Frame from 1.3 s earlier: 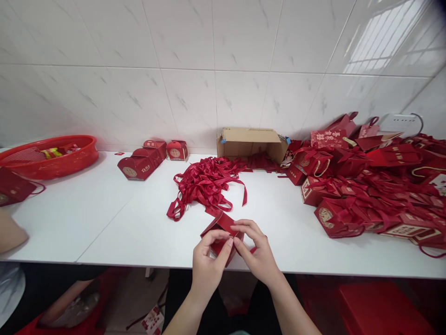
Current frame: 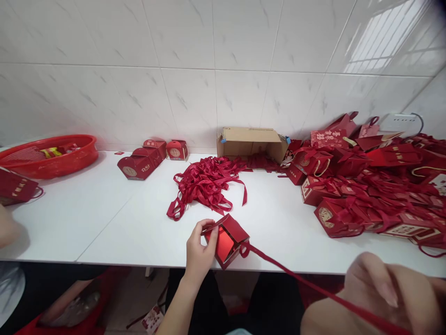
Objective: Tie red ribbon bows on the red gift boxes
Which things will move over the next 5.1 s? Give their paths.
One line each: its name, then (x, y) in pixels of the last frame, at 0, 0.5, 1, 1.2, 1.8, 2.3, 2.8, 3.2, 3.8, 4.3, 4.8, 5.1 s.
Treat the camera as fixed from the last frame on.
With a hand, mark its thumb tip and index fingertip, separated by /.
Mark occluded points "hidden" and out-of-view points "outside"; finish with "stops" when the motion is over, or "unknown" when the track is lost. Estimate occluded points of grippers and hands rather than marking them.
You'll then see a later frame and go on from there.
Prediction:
red gift box with curved flaps: (227, 241) (226, 244) (230, 252) (230, 254) (230, 255) (231, 250) (231, 248) (231, 247) (233, 239) stops
red satin ribbon: hidden (245, 257) (250, 263) (249, 264) (249, 264) (230, 241) (245, 240) (235, 238) (234, 230) stops
left hand: (216, 229)/(214, 223) (211, 228)/(213, 227) (211, 232)/(215, 228) (213, 225)/(215, 231) (215, 231)/(215, 239) (180, 239)/(179, 245) (219, 234)/(217, 232) (214, 232)/(204, 248) (210, 228)/(206, 235) (207, 244)/(212, 246) (194, 227)/(195, 223) (182, 228)/(180, 225)

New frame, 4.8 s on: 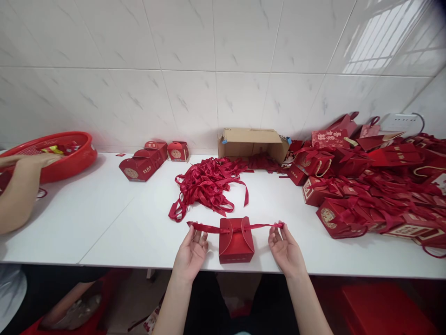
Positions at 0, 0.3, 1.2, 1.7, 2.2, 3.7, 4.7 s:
red satin ribbon: (236, 229) (236, 228) (237, 230) (235, 229) (237, 232) (233, 216) (235, 226)
left hand: (196, 228)/(197, 224) (184, 230)/(183, 227) (181, 231)/(177, 234) (174, 226)/(170, 228) (196, 190)/(191, 187) (235, 201)/(232, 194) (177, 217)/(169, 210)
right hand: (284, 224)/(279, 224) (296, 225)/(292, 223) (294, 225)/(297, 229) (297, 225)/(297, 228) (292, 188)/(291, 186) (252, 210)/(233, 219) (293, 219)/(287, 219)

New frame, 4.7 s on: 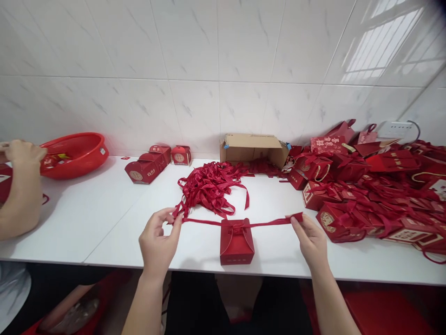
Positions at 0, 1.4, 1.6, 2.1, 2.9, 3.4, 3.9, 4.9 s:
red satin ribbon: (236, 226) (235, 234) (236, 234) (237, 235) (241, 230) (235, 232) (232, 230) (230, 228)
left hand: (181, 217)/(175, 210) (225, 230)/(219, 230) (230, 232)/(217, 238) (226, 231)/(217, 240) (233, 223)/(233, 219) (220, 226)/(219, 221) (221, 229)/(211, 244) (225, 230)/(228, 230)
right hand: (292, 221)/(287, 221) (250, 230)/(252, 238) (245, 231)/(256, 243) (262, 234)/(266, 246) (250, 232)/(245, 228) (241, 230)/(236, 232) (238, 228)/(232, 228) (238, 226)/(240, 233)

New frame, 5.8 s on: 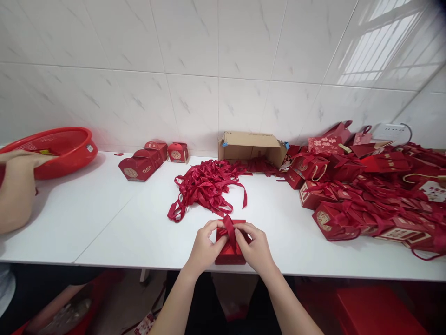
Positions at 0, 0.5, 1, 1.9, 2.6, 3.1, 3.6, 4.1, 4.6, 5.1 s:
red satin ribbon: (230, 231) (229, 231) (227, 229) (232, 228) (230, 237) (228, 238) (226, 239) (222, 242) stops
left hand: (223, 236)/(228, 231) (223, 232)/(226, 230) (228, 228)/(226, 223) (227, 230)/(232, 230) (224, 232)/(228, 232) (224, 232)/(226, 228) (224, 233)/(228, 221) (219, 228)/(224, 219) (221, 235)/(221, 237) (221, 237)/(223, 238)
right hand: (237, 231)/(229, 228) (235, 233)/(231, 232) (235, 230)/(230, 236) (242, 231)/(232, 232) (259, 232)/(257, 232) (271, 227)/(264, 223) (236, 230)/(232, 221) (241, 237)/(224, 238) stops

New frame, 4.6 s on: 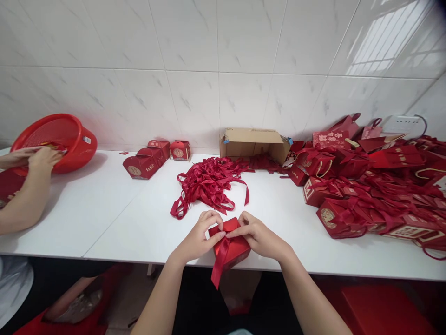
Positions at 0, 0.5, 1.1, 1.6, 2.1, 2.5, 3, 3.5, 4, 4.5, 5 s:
red satin ribbon: (223, 240) (223, 241) (224, 239) (226, 234) (229, 231) (231, 232) (231, 235) stops
left hand: (222, 232)/(222, 234) (222, 233)/(223, 235) (227, 243)/(223, 242) (227, 238)/(219, 243) (232, 231)/(219, 241) (231, 231)/(218, 240) (231, 235)/(227, 236) (229, 229)/(228, 232) (231, 235)/(228, 233) (229, 231)/(226, 234) (232, 235)/(225, 239)
right hand: (244, 232)/(224, 237) (243, 234)/(223, 237) (244, 237)/(224, 242) (241, 225)/(236, 230) (238, 218)/(236, 218) (246, 234)/(253, 246) (246, 239)/(247, 228) (239, 230)/(232, 222) (241, 227)/(240, 228) stops

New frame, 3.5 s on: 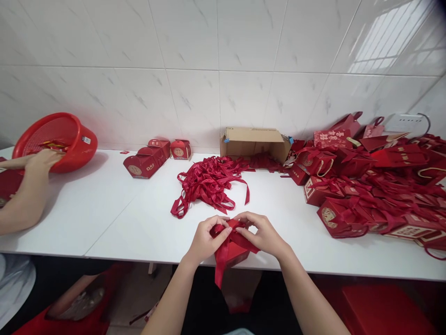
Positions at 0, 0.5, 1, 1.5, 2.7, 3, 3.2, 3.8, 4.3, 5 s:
red gift box with curved flaps: (231, 243) (231, 244) (231, 245) (232, 245) (233, 245) (233, 245) (233, 245) (278, 199) (289, 188) (289, 188)
red satin ribbon: (231, 234) (232, 235) (232, 233) (233, 235) (228, 237) (228, 238) (228, 237) (281, 191) (292, 180) (292, 180)
red satin ribbon: (247, 185) (247, 185) (247, 185) (247, 185) (247, 185) (247, 185) (247, 185) (247, 185) (246, 188) (254, 211)
left hand: (230, 228)/(228, 231) (231, 234)/(228, 232) (229, 230)/(226, 234) (232, 234)/(225, 238) (225, 227)/(219, 236) (222, 224)/(217, 235) (223, 225)/(219, 234) (211, 230)/(212, 224) (199, 226)/(200, 220) (146, 172)/(139, 170)
right hand: (239, 229)/(233, 222) (242, 227)/(240, 228) (243, 227)/(242, 227) (244, 225)/(244, 227) (232, 237)/(231, 241) (232, 237)/(233, 241) (232, 236)/(234, 240) (290, 181)/(290, 182) (246, 220)/(242, 209) (281, 253)/(283, 240)

